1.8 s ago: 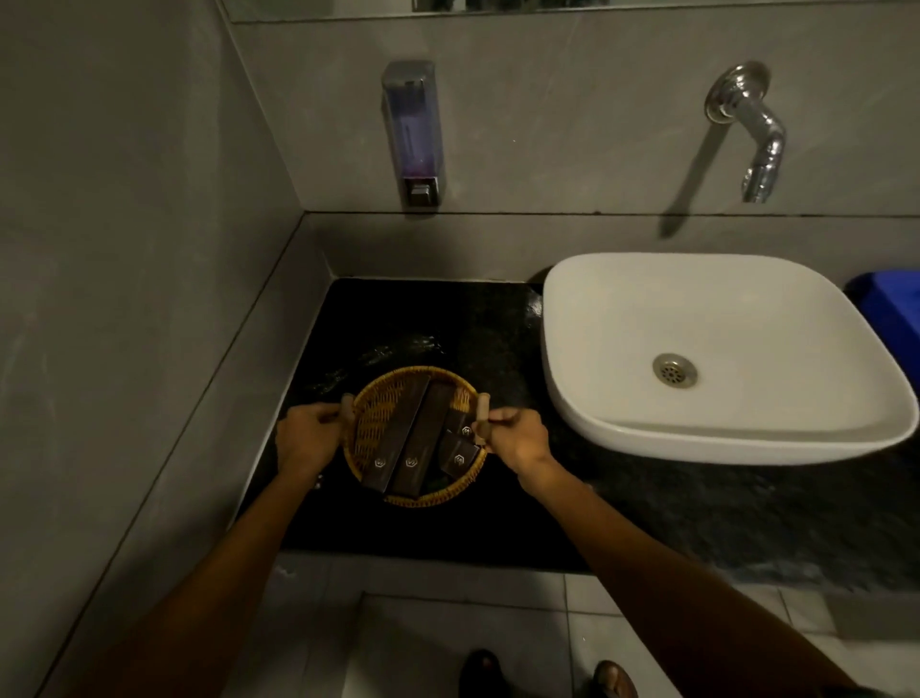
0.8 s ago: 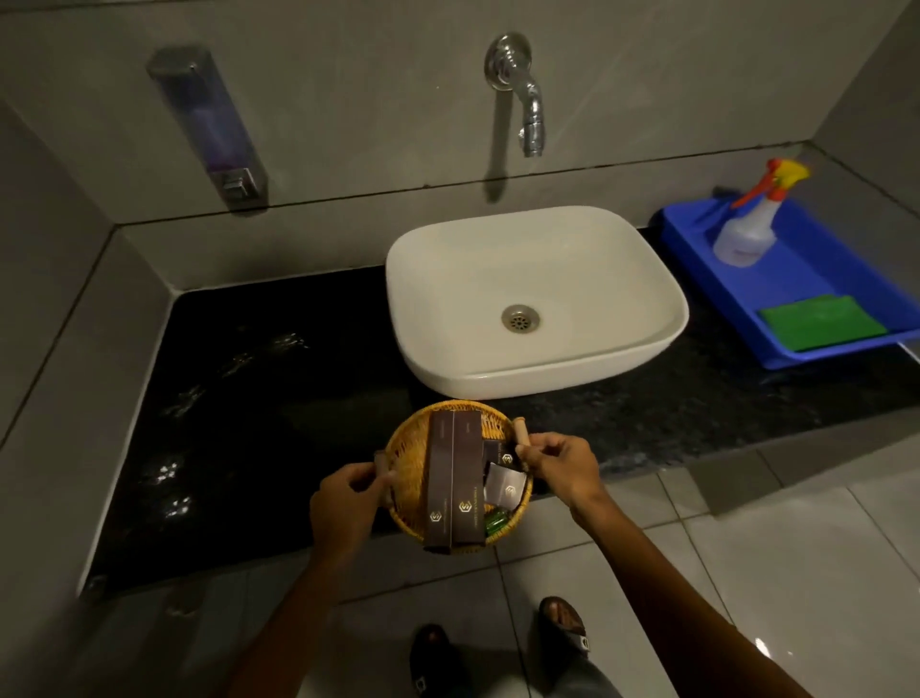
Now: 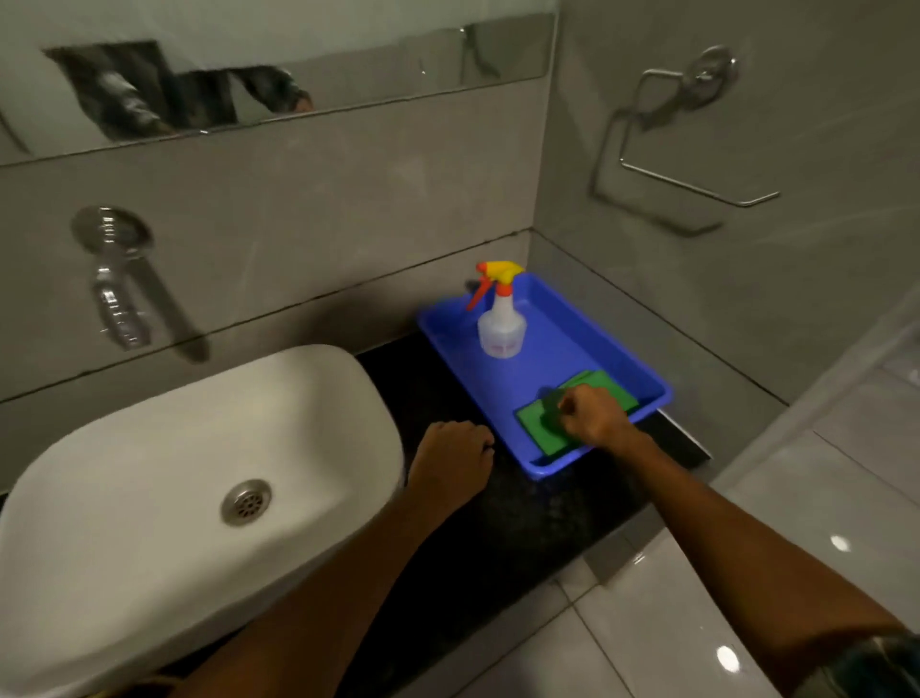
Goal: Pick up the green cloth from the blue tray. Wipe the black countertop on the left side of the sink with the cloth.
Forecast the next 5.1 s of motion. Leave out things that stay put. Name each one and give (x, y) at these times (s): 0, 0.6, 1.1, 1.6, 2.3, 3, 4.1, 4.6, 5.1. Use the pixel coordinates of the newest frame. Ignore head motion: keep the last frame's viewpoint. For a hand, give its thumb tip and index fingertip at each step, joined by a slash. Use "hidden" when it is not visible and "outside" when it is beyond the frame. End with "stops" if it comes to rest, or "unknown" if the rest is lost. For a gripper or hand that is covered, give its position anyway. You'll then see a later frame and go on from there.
folded green cloth: (575, 410) (579, 422) (569, 380) (249, 520) outside outside outside outside outside
left hand: (486, 448)/(485, 445) (547, 428)/(525, 405) (532, 367)/(518, 350) (150, 494)/(165, 488) outside outside outside outside outside
right hand: (559, 418)/(564, 416) (603, 408)/(558, 369) (588, 387)/(577, 369) (295, 496)/(289, 450) outside outside outside outside outside

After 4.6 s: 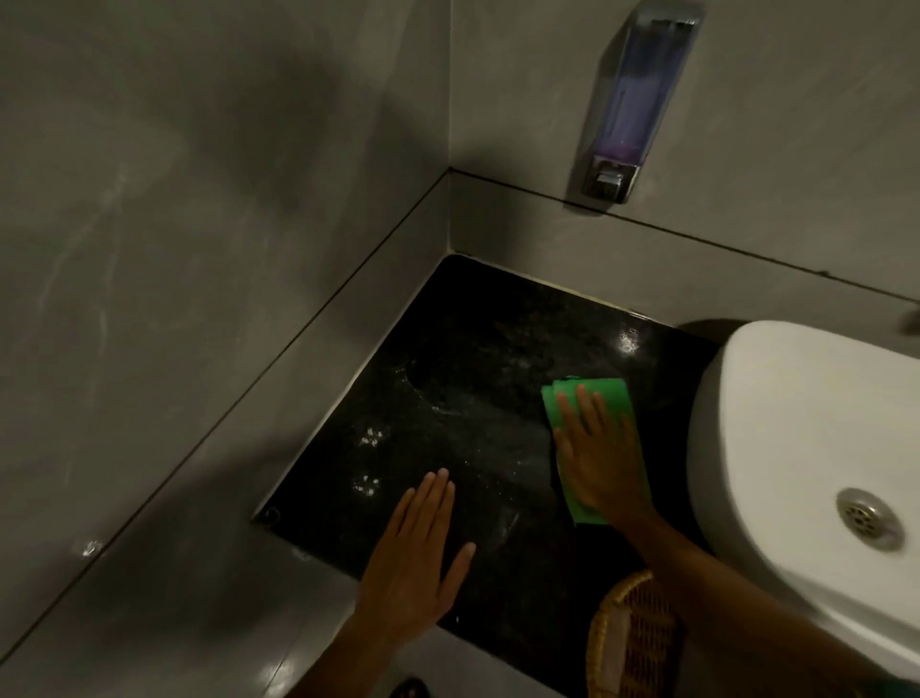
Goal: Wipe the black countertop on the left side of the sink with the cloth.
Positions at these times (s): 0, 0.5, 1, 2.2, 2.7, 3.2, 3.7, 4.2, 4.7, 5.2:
folded green cloth: (595, 449) (507, 474) (441, 409) (470, 449) (362, 478) (424, 465) (353, 556) (381, 468) (363, 467) (484, 413)
left hand: (472, 539)/(447, 484) (428, 562)/(409, 508) (425, 556)/(406, 504) (518, 443)/(490, 398) (387, 467)/(359, 425) (451, 461)/(439, 412) (398, 573)/(392, 501) (406, 455)/(395, 398) (414, 428)/(387, 393) (516, 411)/(512, 362)
right hand: (558, 434)/(562, 401) (469, 447)/(489, 410) (400, 411)/(396, 375) (570, 433)/(588, 410) (570, 435)/(589, 411) (569, 434)/(591, 407) (568, 436)/(591, 410) (570, 435)/(590, 409) (572, 439)/(592, 416) (596, 444)/(606, 423)

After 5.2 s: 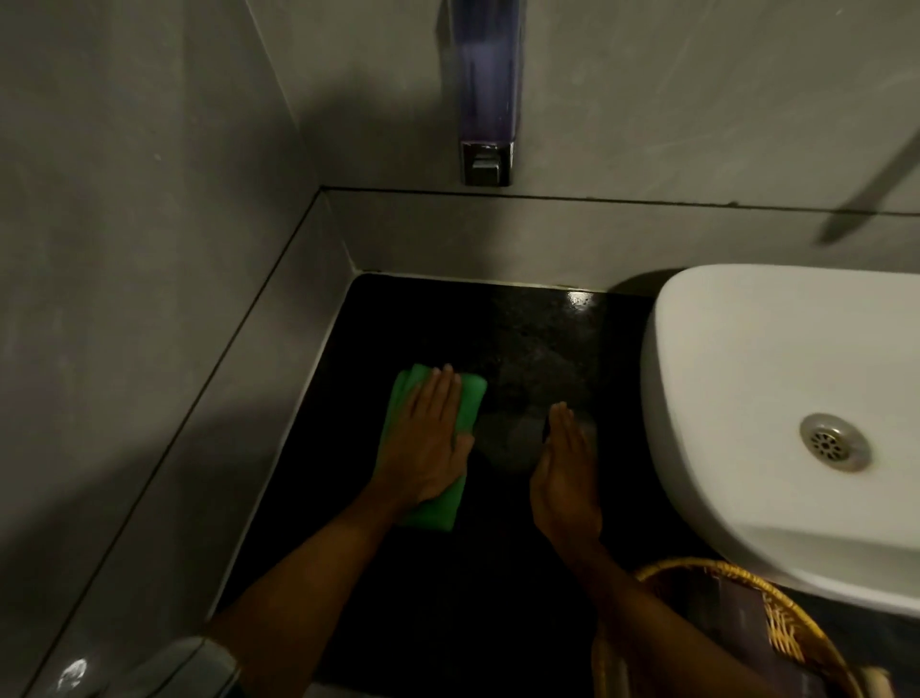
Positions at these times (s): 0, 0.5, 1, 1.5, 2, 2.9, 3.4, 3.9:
folded green cloth: (431, 446) (332, 523) (481, 423) (497, 510) (563, 412) (482, 509) (439, 625) (441, 608)
left hand: (464, 434)/(448, 380) (370, 475)/(346, 430) (514, 405)/(491, 361) (345, 549)/(321, 505) (346, 551)/(324, 499) (344, 554)/(324, 504) (427, 565)/(415, 497) (419, 553)/(431, 509)
right hand: (555, 447)/(561, 418) (549, 453)/(558, 422) (582, 405)/(590, 369) (441, 494)/(488, 455) (538, 410)/(560, 379) (443, 523)/(457, 465) (450, 644)/(501, 588) (505, 652)/(521, 619)

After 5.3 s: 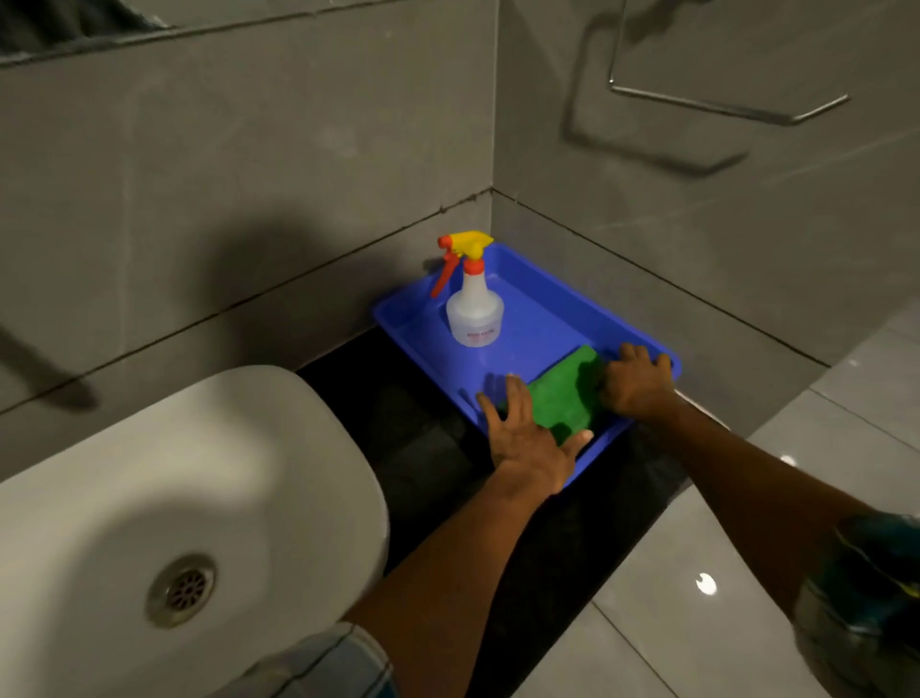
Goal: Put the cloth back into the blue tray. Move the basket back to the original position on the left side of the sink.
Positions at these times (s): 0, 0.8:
left hand: (578, 430)/(526, 420) outside
right hand: (599, 387)/(600, 375) outside

